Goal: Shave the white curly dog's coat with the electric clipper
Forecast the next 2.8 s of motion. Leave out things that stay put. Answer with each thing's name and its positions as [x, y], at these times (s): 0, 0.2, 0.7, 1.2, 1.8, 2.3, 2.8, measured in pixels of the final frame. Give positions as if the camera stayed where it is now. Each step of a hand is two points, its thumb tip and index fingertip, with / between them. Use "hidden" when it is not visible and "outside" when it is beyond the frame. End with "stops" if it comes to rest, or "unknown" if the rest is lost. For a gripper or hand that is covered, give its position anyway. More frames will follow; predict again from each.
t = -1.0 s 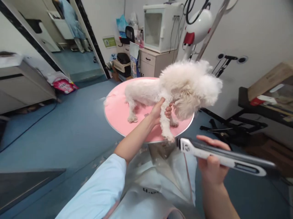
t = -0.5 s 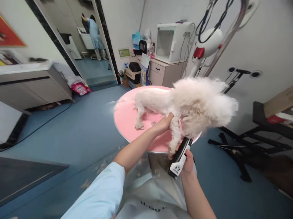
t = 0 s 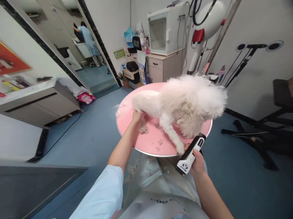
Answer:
black and white electric clipper: [191, 155] [198, 158] [178, 140] [179, 120] [173, 132] [175, 136] [157, 167]
white curly dog: [170, 106] [163, 111] [165, 105] [165, 102] [173, 103] [171, 99] [167, 99]
left hand: [145, 111]/[144, 109] [143, 113]/[141, 110] [141, 126]/[141, 128] [145, 141]/[141, 147] [156, 143]/[152, 140] [159, 136]/[156, 131] [151, 118]/[153, 117]
right hand: [191, 149]/[186, 151] [197, 155]/[191, 152] [172, 140]/[172, 136] [170, 123]/[173, 118] [169, 133]/[168, 130] [174, 134]/[171, 135] [152, 178]/[157, 171]

